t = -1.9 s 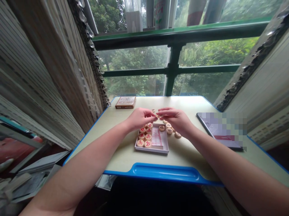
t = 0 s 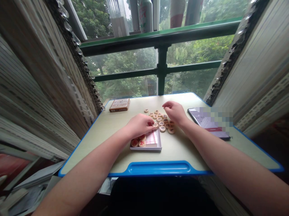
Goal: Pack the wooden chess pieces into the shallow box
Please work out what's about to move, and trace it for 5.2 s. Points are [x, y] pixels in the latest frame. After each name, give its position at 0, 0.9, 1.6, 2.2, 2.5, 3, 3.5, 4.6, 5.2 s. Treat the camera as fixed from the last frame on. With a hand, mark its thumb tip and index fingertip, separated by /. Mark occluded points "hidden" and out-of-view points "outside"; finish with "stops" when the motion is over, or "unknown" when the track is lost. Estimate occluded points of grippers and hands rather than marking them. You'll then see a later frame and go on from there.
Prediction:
left hand: [156, 128]/[154, 126] [157, 127]/[153, 127] [155, 127]/[152, 124] [156, 128]/[153, 125] [157, 127]/[154, 127] [144, 110]/[143, 113] [145, 112]/[145, 116] [150, 112]/[148, 118] [150, 117]/[149, 119]
right hand: [166, 107]/[161, 107] [165, 110]/[161, 109] [162, 110]/[161, 112] [165, 109]/[163, 108] [166, 109]/[163, 109] [169, 111]/[164, 111] [169, 112]/[166, 113] [170, 127]/[168, 126] [161, 130]/[156, 127]

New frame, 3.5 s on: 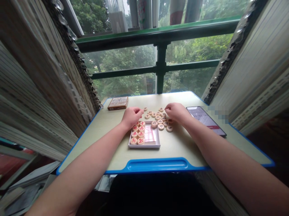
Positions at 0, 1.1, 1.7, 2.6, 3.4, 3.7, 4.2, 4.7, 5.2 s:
round wooden chess piece with dark character: [166, 123] [167, 123] [162, 126] [154, 131] [156, 128] [156, 128] [154, 127] [152, 130] [153, 130]
left hand: [144, 110]/[143, 115] [148, 111]/[147, 116] [148, 115]/[148, 117] stops
right hand: [167, 110]/[165, 111] [168, 125]/[166, 124] [160, 127]/[155, 125] [155, 133]/[151, 131] [153, 131]/[153, 129] [154, 132]/[152, 130] [150, 130]/[149, 126] [147, 133]/[151, 126] [154, 128]/[152, 123]

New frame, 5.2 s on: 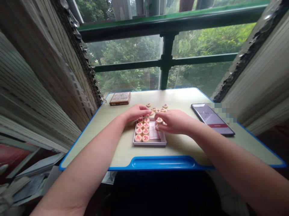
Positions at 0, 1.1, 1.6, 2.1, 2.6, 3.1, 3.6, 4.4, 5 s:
left hand: [154, 112]/[151, 114] [154, 113]/[152, 115] [154, 114]/[152, 116] [155, 113]/[152, 116] [157, 109]/[155, 117] [155, 105]/[154, 115] [149, 96]/[154, 108] [142, 94]/[154, 109] [159, 125]/[159, 122]
right hand: [159, 125]/[157, 120] [160, 122]/[157, 119] [174, 104]/[168, 103] [168, 106]/[164, 105] [168, 107]/[163, 104] [164, 110]/[162, 108] [164, 110]/[163, 108] [166, 110]/[163, 108] [167, 110]/[163, 109]

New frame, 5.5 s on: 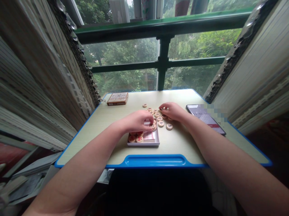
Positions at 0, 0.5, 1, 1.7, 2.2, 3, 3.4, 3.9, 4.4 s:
round wooden chess piece with dark character: [154, 122] [153, 125] [152, 129] stops
round wooden chess piece with dark character: [154, 127] [154, 132] [152, 135] stops
round wooden chess piece with dark character: hidden [161, 111] [156, 114] [154, 120] stops
left hand: [153, 129]/[153, 125] [152, 130]/[154, 129] [152, 118]/[151, 113] [149, 110]/[145, 109] [149, 110]/[145, 109] [150, 113]/[146, 111] [150, 113]/[147, 112] [147, 114]/[145, 114] [150, 118]/[149, 115]
right hand: [162, 110]/[159, 110] [162, 111]/[159, 110] [157, 117]/[151, 112] [155, 123]/[149, 120] [153, 124]/[151, 123] [152, 123]/[151, 122] [153, 123]/[150, 123] [152, 123]/[150, 123] [158, 112]/[156, 114]

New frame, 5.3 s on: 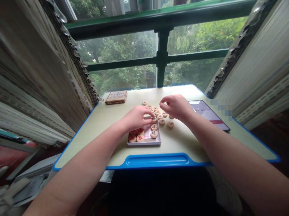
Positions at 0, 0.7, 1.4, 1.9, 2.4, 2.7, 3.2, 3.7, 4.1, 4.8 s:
round wooden chess piece with dark character: [165, 115] [165, 115] [165, 115] [165, 115] [160, 117] [156, 112] [154, 115] [149, 124] [148, 125] [151, 127]
left hand: [153, 120]/[155, 119] [153, 120]/[154, 121] [152, 120]/[155, 119] [156, 128]/[154, 127] [155, 124]/[150, 125] [157, 120]/[153, 113] [155, 118]/[155, 114] [148, 127]/[151, 127] [149, 127]/[150, 126] [153, 123]/[150, 125]
right hand: [162, 103]/[160, 105] [164, 102]/[162, 104] [165, 105]/[164, 107] [166, 116]/[166, 115] [160, 116]/[162, 116] [155, 113]/[160, 114] [156, 101]/[162, 107] [165, 91]/[169, 99] [164, 94]/[167, 100] [162, 94]/[165, 101]

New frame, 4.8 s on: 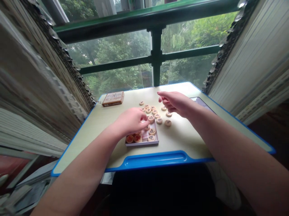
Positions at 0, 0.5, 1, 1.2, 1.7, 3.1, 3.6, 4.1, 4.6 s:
round wooden chess piece with dark character: [147, 127] [147, 126] [147, 127] [147, 125] [149, 125] [152, 125] stops
left hand: [149, 122]/[147, 124] [151, 124]/[146, 127] [148, 129]/[148, 128] [150, 127]/[147, 125] [149, 125]/[147, 126] [150, 126]/[150, 127] [148, 127]/[154, 130] [150, 133]/[154, 133] [148, 133]/[154, 133]
right hand: [157, 93]/[160, 100] [155, 95]/[159, 101] [154, 98]/[158, 101] [154, 97]/[158, 101] [155, 100]/[160, 101] [154, 100]/[157, 103] stops

